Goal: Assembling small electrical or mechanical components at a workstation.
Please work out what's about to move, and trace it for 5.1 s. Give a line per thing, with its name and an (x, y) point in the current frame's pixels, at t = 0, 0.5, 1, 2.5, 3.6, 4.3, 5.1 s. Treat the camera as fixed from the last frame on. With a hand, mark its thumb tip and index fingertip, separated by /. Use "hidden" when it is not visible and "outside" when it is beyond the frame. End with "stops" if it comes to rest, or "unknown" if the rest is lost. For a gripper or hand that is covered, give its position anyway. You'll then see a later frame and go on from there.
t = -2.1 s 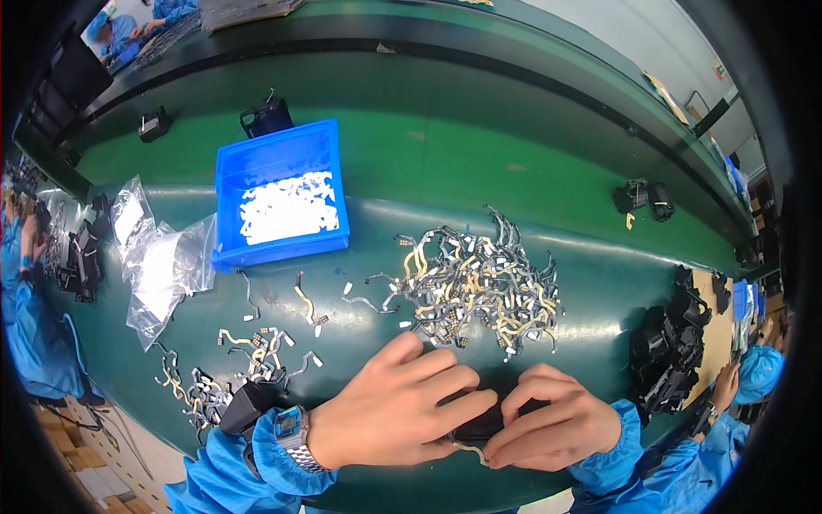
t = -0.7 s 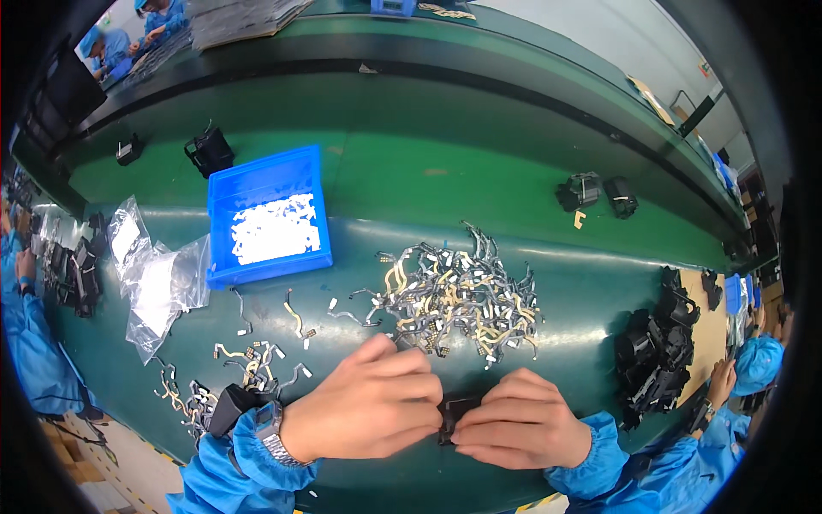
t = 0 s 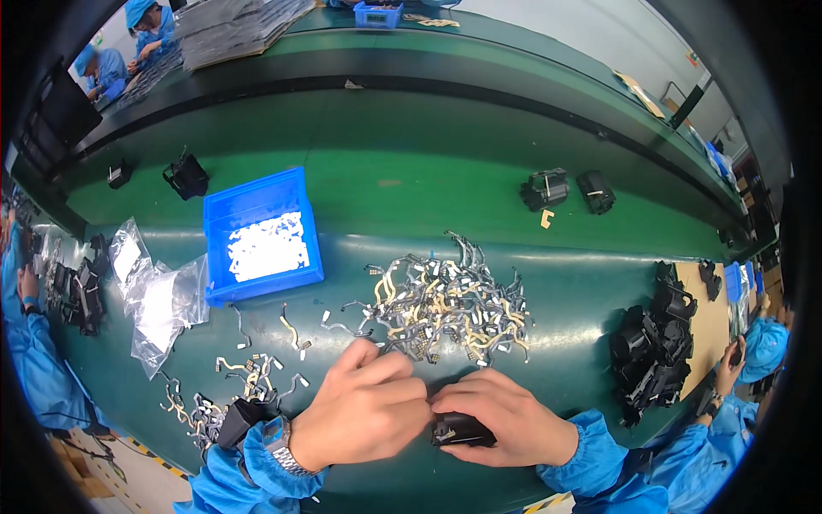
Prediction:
black plastic housing: (462, 429) (467, 422) (456, 398) (596, 190) (494, 168) stops
black plastic housing: (596, 191) (596, 191) (596, 191) (596, 191) (438, 433) (448, 435) (445, 433)
left hand: (413, 419)/(410, 417) (426, 423)/(439, 409) (445, 438)/(450, 422) (454, 403)/(453, 394) (389, 352)/(393, 344) (401, 338)/(410, 330) (410, 350)/(423, 327)
right hand: (448, 448)/(435, 402) (460, 445)/(448, 397) (463, 444)/(468, 432) (582, 190)/(622, 175) (430, 486)/(434, 458) (447, 440)/(462, 419) (446, 365)/(431, 344)

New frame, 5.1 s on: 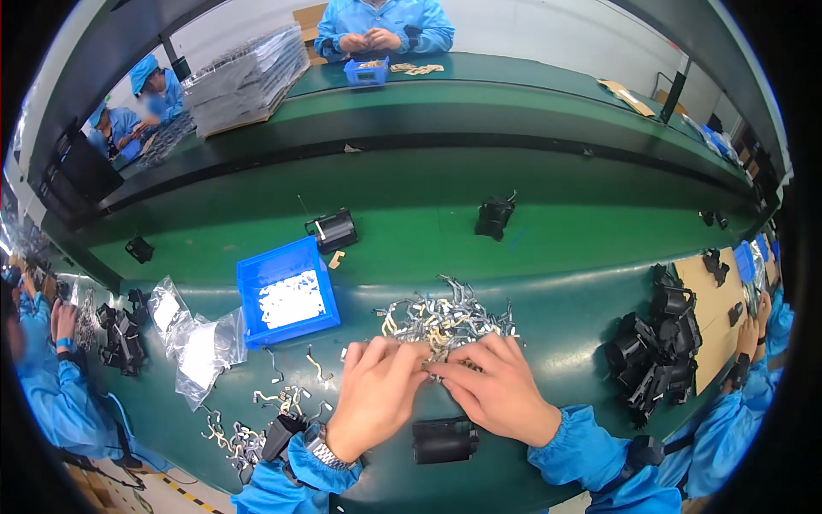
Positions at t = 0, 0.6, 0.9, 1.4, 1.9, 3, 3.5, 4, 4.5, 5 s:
black plastic housing: (444, 441) (444, 441) (444, 441) (444, 441) (444, 441) (444, 441) (455, 425) (481, 416) (459, 449) (464, 430)
bent metal lever with spring: (430, 369) (443, 385) (456, 392) (452, 394) (443, 394) (481, 418) (492, 398) (497, 387) (474, 412) (466, 459)
left hand: (419, 376)/(426, 355) (434, 394)/(440, 383) (447, 409)/(444, 397) (436, 405)/(440, 395) (428, 396)/(429, 387) (445, 447)/(440, 403) (416, 443)/(428, 437) (470, 461)/(465, 441) (433, 438)/(450, 433) (438, 459)/(450, 426)
right hand: (451, 387)/(436, 369) (446, 395)/(448, 386) (456, 391)/(462, 387) (455, 402)/(458, 395) (451, 404)/(452, 398) (480, 421)/(484, 411) (491, 405)/(496, 396) (496, 392)/(501, 382) (498, 418)/(500, 410) (492, 469)/(486, 464)

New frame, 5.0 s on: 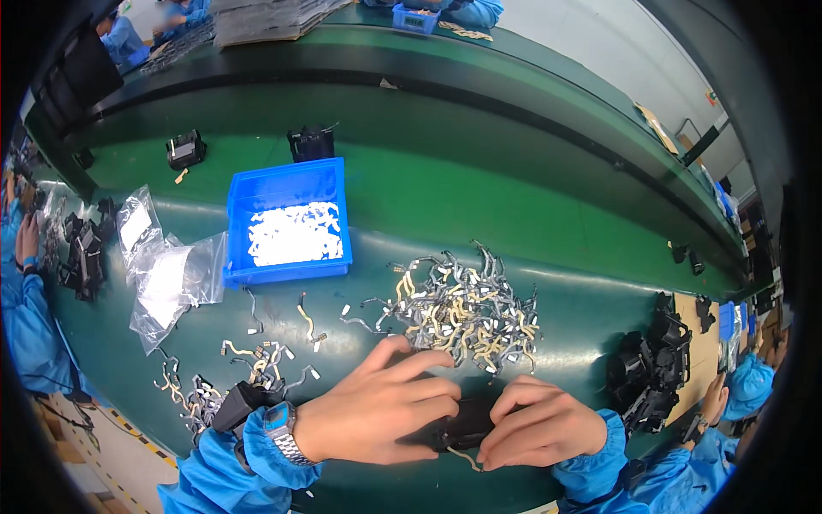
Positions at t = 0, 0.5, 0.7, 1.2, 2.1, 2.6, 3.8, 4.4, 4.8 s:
black plastic housing: (465, 421) (464, 422) (464, 420) (463, 417) (478, 426) (480, 417) (476, 397) stops
bent metal lever with spring: (464, 455) (465, 450) (469, 442) (452, 439) (450, 428) hidden hidden hidden hidden
left hand: (428, 449)/(450, 415) (426, 445)/(456, 418) (425, 443)/(455, 416) (438, 442)/(462, 413) (427, 410)/(433, 408) (428, 409)/(436, 404) (444, 440)/(445, 428) stops
right hand: (491, 469)/(486, 463) (495, 457)/(489, 449) (498, 452)/(493, 443) (471, 451)/(458, 441) (456, 446)/(462, 418) (462, 443)/(465, 412) (461, 451)/(467, 441) (466, 446)/(470, 437) (465, 445)/(468, 438)

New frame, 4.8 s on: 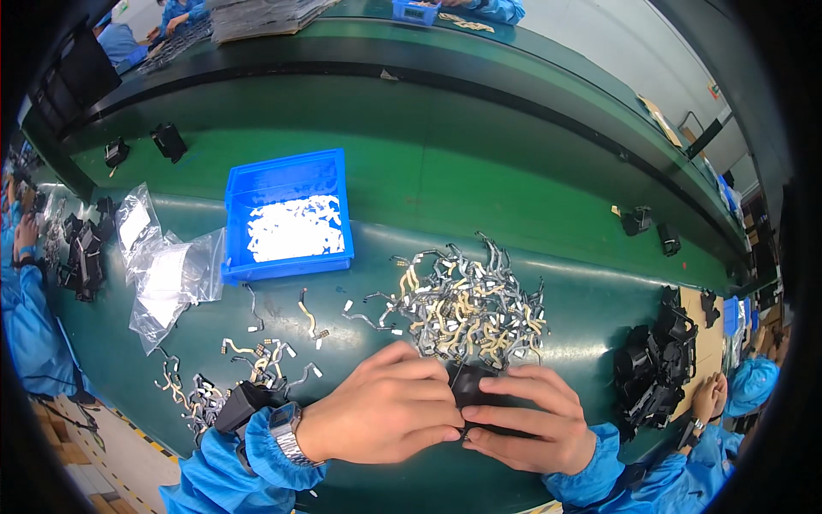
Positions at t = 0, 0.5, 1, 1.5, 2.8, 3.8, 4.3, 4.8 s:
black plastic housing: (478, 396) (492, 433) (539, 171) (377, 143) stops
black plastic housing: (637, 220) (637, 220) (637, 220) (612, 207) (473, 443) (464, 437) stops
bent metal lever with spring: hidden hidden hidden hidden hidden (450, 378) (463, 389) (481, 388)
left hand: (452, 435)/(455, 423) (456, 441)/(464, 424) (455, 406)/(468, 384) (468, 396)/(476, 376) (425, 369)/(431, 354) (438, 376)/(441, 373) (452, 399)/(455, 384) (269, 253)/(293, 212)
right hand: (470, 443)/(473, 436) (477, 435)/(468, 386) (488, 202)/(528, 171) (593, 221)/(611, 196) (442, 466)/(438, 437) (453, 401)/(464, 384) (464, 397)/(471, 390) (480, 400)/(484, 397)

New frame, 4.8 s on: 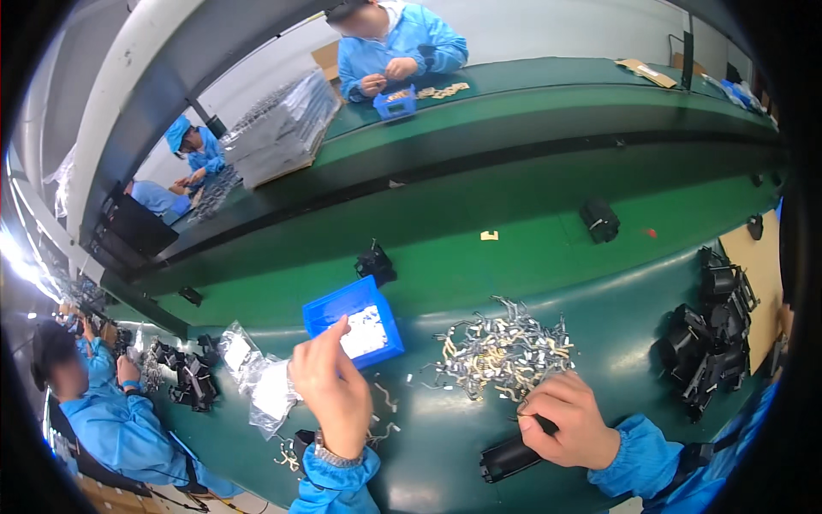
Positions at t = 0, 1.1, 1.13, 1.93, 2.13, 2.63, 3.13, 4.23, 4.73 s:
bent metal lever with spring: (519, 412) (533, 410) (533, 409) (512, 475) (513, 469) (513, 470) (509, 472) (505, 463) (497, 470)
left hand: (337, 352)/(345, 324) (487, 487)/(495, 448) (489, 485)/(498, 447) (502, 477)/(516, 435) stops
right hand: (521, 423)/(522, 420) (534, 416)/(536, 404) (534, 419)/(536, 408) (541, 477)/(530, 477) (540, 473)/(531, 474) (540, 477)/(532, 474) (535, 481)/(529, 480) (527, 466)/(509, 462) (521, 484)/(504, 483)

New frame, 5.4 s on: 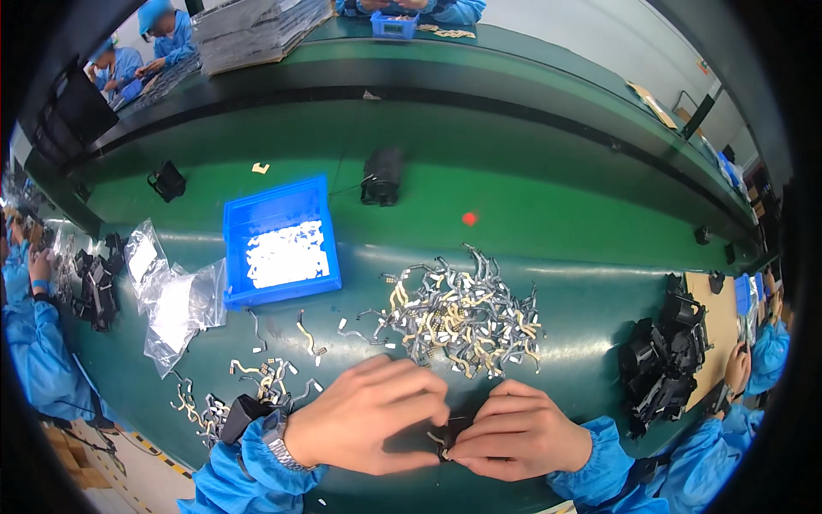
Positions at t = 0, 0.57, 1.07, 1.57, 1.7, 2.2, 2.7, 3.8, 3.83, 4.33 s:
black plastic housing: (456, 434) (468, 441) (468, 430) (475, 431) (476, 433) (479, 418) (480, 412) (525, 283) (541, 244) (509, 198)
bent metal lever with spring: (438, 442) (441, 445) (441, 436) (451, 436) (454, 437) (451, 438) hidden hidden hidden hidden
left hand: (431, 450)/(443, 421) (428, 434)/(430, 427) (426, 418)/(425, 416) (432, 427)/(442, 414) (439, 444)/(450, 423) (439, 439)/(445, 430) (443, 440)/(450, 431) (443, 418)/(445, 394) (436, 406)/(435, 377) (444, 415)/(447, 394)
right hand: (461, 456)/(452, 451) (458, 463)/(460, 441) (463, 452)/(459, 431) (476, 442)/(460, 427) (478, 444)/(456, 425) (463, 449)/(469, 438) (462, 453)/(462, 444) (501, 325)/(514, 264) (507, 273)/(533, 215) (586, 285)/(594, 244)

